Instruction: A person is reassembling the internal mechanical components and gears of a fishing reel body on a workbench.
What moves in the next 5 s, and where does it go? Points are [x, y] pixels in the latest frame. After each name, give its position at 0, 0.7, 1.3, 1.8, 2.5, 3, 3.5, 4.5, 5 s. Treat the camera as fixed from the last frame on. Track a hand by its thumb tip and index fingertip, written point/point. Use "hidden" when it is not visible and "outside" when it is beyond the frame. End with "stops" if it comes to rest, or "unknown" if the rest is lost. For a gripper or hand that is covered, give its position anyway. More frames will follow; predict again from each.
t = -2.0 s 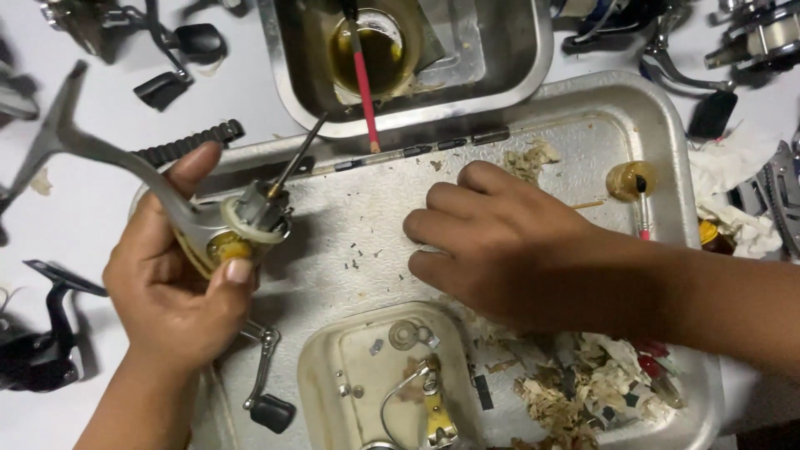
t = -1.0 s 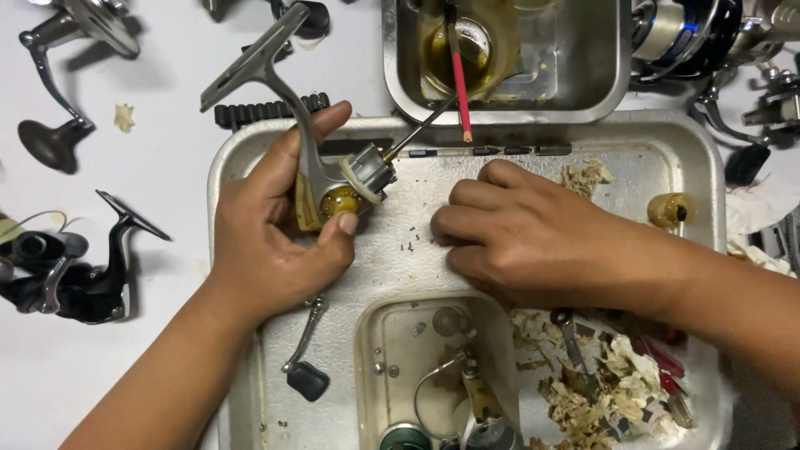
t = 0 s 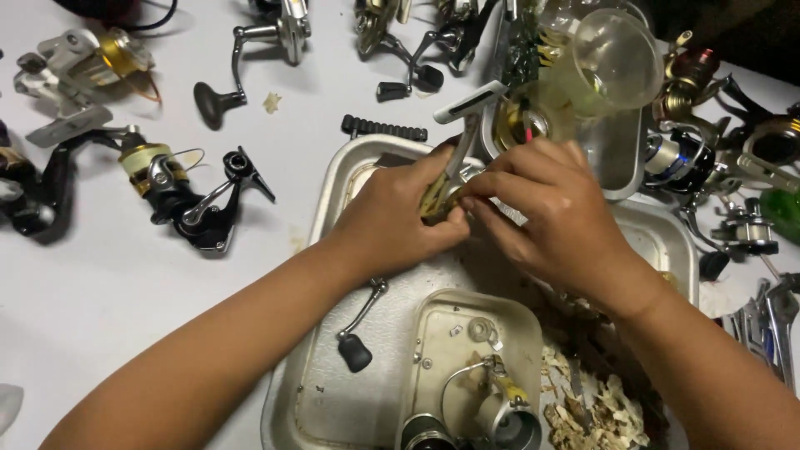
silver and gold fishing reel body: [452, 181] [460, 187] [463, 192] [462, 190] [453, 177] [451, 177] [453, 174] [446, 160] [447, 155]
left hand: [459, 217]/[454, 151] [463, 221]/[472, 147] [468, 227]/[489, 164] [470, 226]/[481, 165] [465, 205]/[481, 138] [462, 202]/[479, 136] [466, 198]/[479, 133] [458, 166]/[441, 145] [460, 174]/[447, 113]
right hand: [469, 207]/[468, 192] [471, 204]/[474, 190] [478, 204]/[483, 193] [475, 207]/[483, 201] [501, 249]/[504, 236] [474, 250]/[473, 241] [482, 242]/[488, 230] [476, 188]/[472, 189] [472, 183]/[473, 179]

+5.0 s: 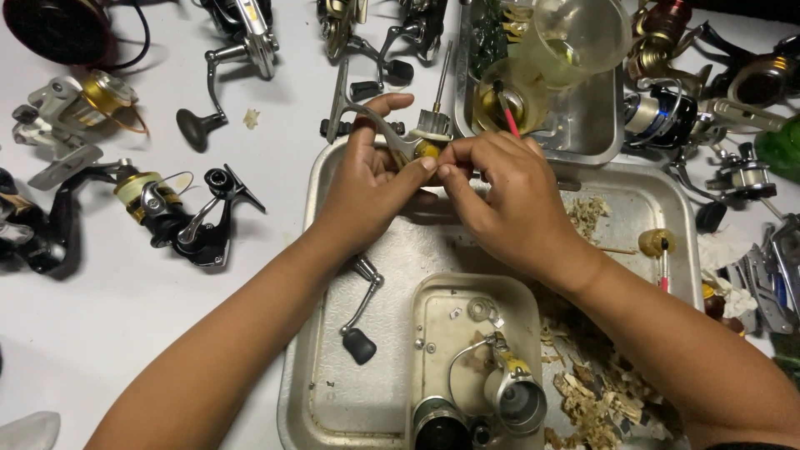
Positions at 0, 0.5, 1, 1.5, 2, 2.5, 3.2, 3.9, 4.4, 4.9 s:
silver and gold fishing reel body: [418, 146] [421, 148] [424, 146] [421, 144] [418, 146] [415, 149] [419, 153] [432, 170] [422, 168] [429, 176]
left hand: [432, 163]/[413, 106] [436, 163]/[420, 109] [441, 166]/[421, 103] [438, 163]/[416, 102] [433, 162]/[418, 120] [426, 157]/[424, 115] [428, 164]/[417, 102] [436, 180]/[433, 116] [434, 187]/[437, 120] [431, 186]/[439, 119]
right hand: [444, 170]/[446, 166] [446, 170]/[444, 167] [446, 165]/[444, 169] [441, 161]/[440, 166] [445, 166]/[448, 164] [476, 219]/[478, 205] [459, 237]/[481, 237] [481, 186]/[478, 171] [453, 189]/[462, 177] [467, 175]/[477, 164]

